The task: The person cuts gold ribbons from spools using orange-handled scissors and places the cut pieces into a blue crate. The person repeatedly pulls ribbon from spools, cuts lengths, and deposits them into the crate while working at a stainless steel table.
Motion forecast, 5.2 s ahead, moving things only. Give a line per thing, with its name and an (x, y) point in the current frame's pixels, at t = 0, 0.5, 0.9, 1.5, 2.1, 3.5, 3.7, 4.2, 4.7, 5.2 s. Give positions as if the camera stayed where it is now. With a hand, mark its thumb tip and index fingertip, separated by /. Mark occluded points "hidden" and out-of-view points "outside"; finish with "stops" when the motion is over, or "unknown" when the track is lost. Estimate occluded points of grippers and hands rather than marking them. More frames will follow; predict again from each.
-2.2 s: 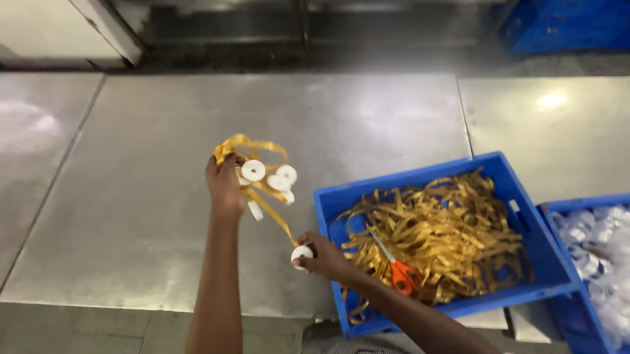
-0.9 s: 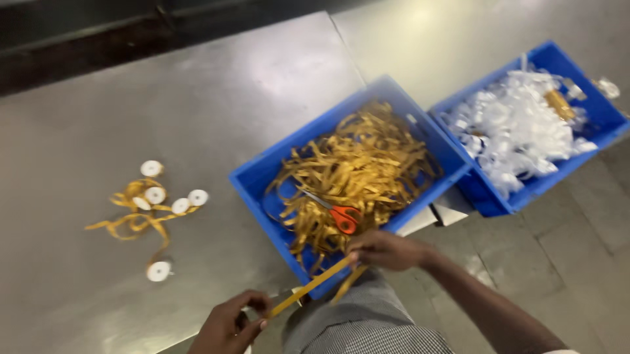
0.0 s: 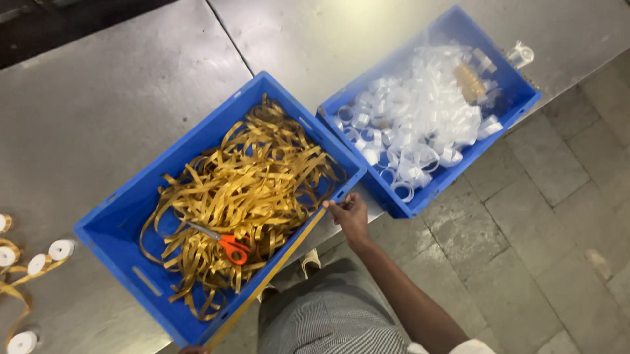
orange-handled scissors: (225, 243) (225, 243) (225, 243) (225, 243) (225, 243) (275, 318) (275, 321) (275, 313) (277, 319) (283, 308)
white spool of gold ribbon: outside outside (181, 352) outside outside (133, 313) (148, 303) (177, 305) hidden hidden
left hand: (216, 325)/(210, 329) (195, 344)/(186, 346) (198, 335)/(188, 344) (197, 335)/(201, 346) (201, 349)/(195, 347) (168, 287)/(176, 281) (182, 282)/(184, 277) (209, 285)/(207, 263) (216, 292)/(222, 289) (227, 295)/(228, 297)
right hand: (325, 202)/(343, 202) (332, 196)/(349, 196) (335, 192)/(349, 194) (335, 191)/(350, 192) (336, 193)/(352, 193) (299, 351)/(288, 332) outside/(289, 338) outside/(295, 327) (302, 352)/(290, 338) (304, 325)/(304, 333)

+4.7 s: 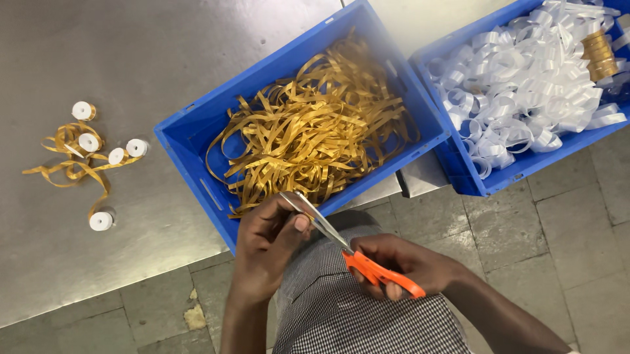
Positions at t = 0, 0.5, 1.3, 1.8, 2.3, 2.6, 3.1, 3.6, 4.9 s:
orange-handled scissors: (356, 258) (359, 250) (418, 152) (354, 159) (173, 217) (173, 211) stops
white spool of gold ribbon: hidden hidden hidden (200, 193) (94, 241) (73, 244) stops
white spool of gold ribbon: (100, 221) (100, 221) (100, 221) (100, 221) (100, 221) (102, 219) (32, 285) (127, 270) (124, 254)
left hand: (304, 218)/(308, 217) (314, 223)/(313, 225) (243, 18)/(241, 36) (200, 179)/(204, 184) (111, 228)/(66, 232) (125, 215)/(96, 209) (49, 291)/(55, 268) (140, 269)/(147, 262) (147, 244)/(123, 237)
right hand: (391, 294)/(361, 278) (390, 270)/(373, 277) (420, 182)/(407, 187) (352, 186)/(355, 183) (182, 227)/(186, 212) (183, 224)/(185, 212) (134, 251)/(140, 244) (281, 211)/(289, 219) (342, 231)/(341, 226)

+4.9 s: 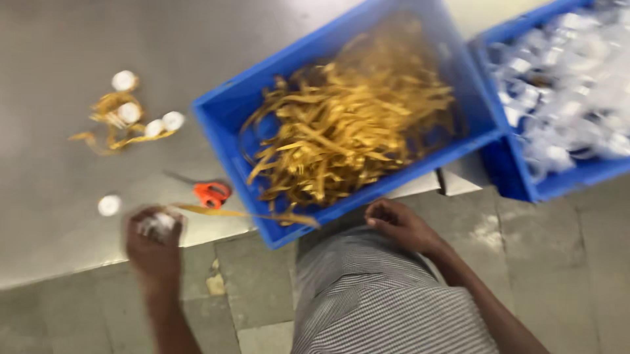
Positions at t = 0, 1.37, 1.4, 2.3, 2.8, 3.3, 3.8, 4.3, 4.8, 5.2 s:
white spool of gold ribbon: (159, 224) (121, 225) stops
white spool of gold ribbon: (173, 121) (176, 165) (187, 172) (271, 253) (283, 246) (294, 243) (189, 244) (144, 224) (106, 207) (106, 207)
white spool of gold ribbon: (129, 112) (129, 112) (129, 112) (129, 112) (129, 112) (129, 112) (129, 112) (129, 112) (115, 166) (103, 213)
white spool of gold ribbon: (114, 118) (114, 118) (114, 118) (114, 118) (114, 118) (114, 118) (114, 118) (114, 118) (117, 159) (119, 192)
left hand: (181, 217)/(160, 208) (186, 170)/(179, 159) (184, 178)/(177, 167) (289, 250)/(279, 242) (303, 248)/(290, 236) (303, 250)/(301, 232) (193, 234)/(191, 236) (144, 179)/(94, 178) (166, 114)/(158, 105) (113, 205)/(99, 201)
right hand: (371, 223)/(370, 217) (215, 196)/(214, 155) (214, 200)/(210, 165) (415, 176)/(417, 184) (442, 160)/(437, 166) (452, 154)/(450, 165) (358, 190)/(353, 189) (293, 226)/(292, 213) (256, 220)/(258, 214) (151, 119)/(132, 74)

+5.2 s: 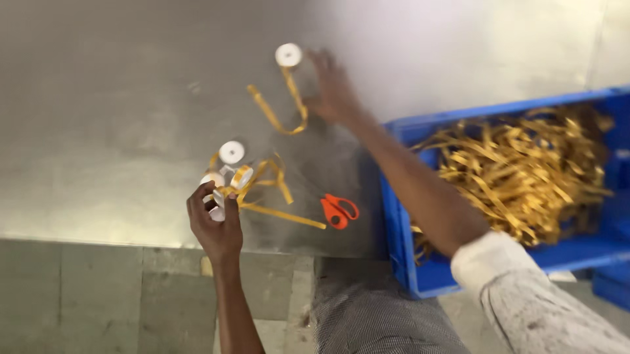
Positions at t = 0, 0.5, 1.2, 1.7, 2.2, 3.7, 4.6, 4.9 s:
white spool of gold ribbon: (219, 197) (197, 210) (320, 157) (331, 182) (332, 198) (319, 244) (309, 234) (286, 230)
white spool of gold ribbon: (241, 177) (211, 193) (254, 168) stops
white spool of gold ribbon: (288, 55) (274, 105) (238, 136) stops
left hand: (233, 191)/(216, 181) (203, 206)/(198, 198) (324, 170)/(318, 144) (334, 178)/(334, 157) (334, 191)/(336, 166) (303, 207)/(318, 229) (304, 203)/(312, 201) (270, 189)/(286, 202)
right hand: (296, 103)/(304, 47) (267, 111)/(260, 95) (321, 178)/(329, 130) (356, 210)/(371, 176) (380, 222)/(387, 218) (362, 267)/(359, 265) (423, 249)/(431, 253) (418, 267)/(424, 266)

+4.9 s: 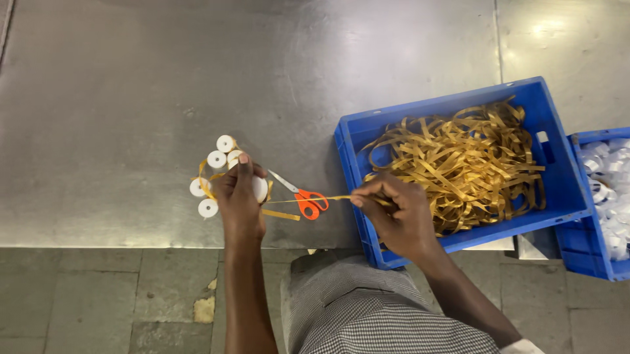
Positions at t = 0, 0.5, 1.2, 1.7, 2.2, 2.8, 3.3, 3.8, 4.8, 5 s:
orange-handled scissors: (302, 197) (302, 197) (302, 197) (302, 197) (298, 195) (316, 227) (326, 230) (328, 233) (355, 192) (350, 168)
white spool of gold ribbon: (257, 189) (255, 196) (278, 225) (269, 233) (254, 212) (251, 170) (263, 187) (271, 201) (269, 196) (288, 164)
strip of gold ribbon: hidden hidden hidden hidden hidden hidden (324, 184) (319, 185) (304, 207) (306, 200)
left hand: (243, 156)/(257, 169) (238, 160)/(253, 177) (295, 236)/(296, 219) (283, 230)/(289, 227) (269, 204)/(269, 205) (269, 166)/(266, 169) (288, 184)/(285, 188) (297, 199)/(292, 188) (289, 190)/(292, 194) (306, 154)/(304, 143)
right hand: (357, 198)/(361, 196) (362, 198)/(366, 199) (378, 130)/(386, 140) (377, 125)/(383, 132) (306, 201)/(312, 182) (325, 237)/(325, 246) (335, 262)/(327, 248) (340, 267)/(338, 249) (362, 215)/(349, 212) (341, 186)/(346, 189)

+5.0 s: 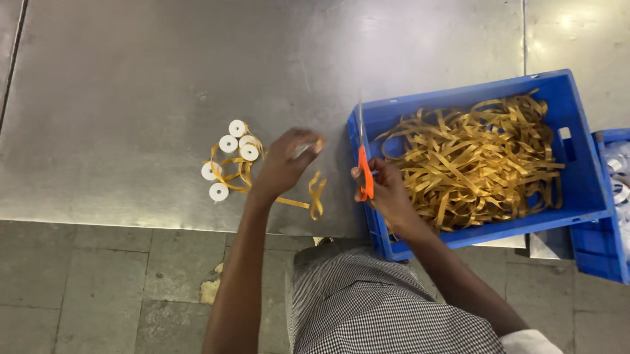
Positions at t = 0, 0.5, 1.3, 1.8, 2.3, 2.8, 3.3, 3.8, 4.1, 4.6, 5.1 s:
orange-handled scissors: (363, 157) (330, 170) (310, 120) (310, 120) (310, 120) (310, 120) (309, 119) (308, 122) (303, 156) (273, 184) (271, 185)
white spool of gold ribbon: (219, 192) (219, 192) (219, 192) (214, 183) (224, 198) (214, 189) (207, 171) (220, 147) (204, 129) (230, 132) (227, 142)
white spool of gold ribbon: (302, 149) (210, 171) (185, 191) (178, 174) stops
left hand: (321, 140)/(319, 128) (215, 166)/(223, 181) (191, 196)/(176, 170) (218, 190)/(202, 168) (225, 199)/(223, 186) (215, 188)/(229, 183) (217, 175)/(222, 169) (219, 138)/(226, 158) (222, 120)/(230, 142) (252, 126)/(257, 145) (250, 138)/(251, 155)
right hand: (354, 174)/(358, 178) (329, 179)/(338, 174) (231, 205)/(225, 181) (224, 190)/(218, 171) (237, 198)/(234, 186) (252, 185)/(249, 177) (317, 142)/(321, 135) (314, 136)/(322, 132) (305, 175)/(298, 180) (268, 213)/(271, 210) (267, 214)/(275, 212)

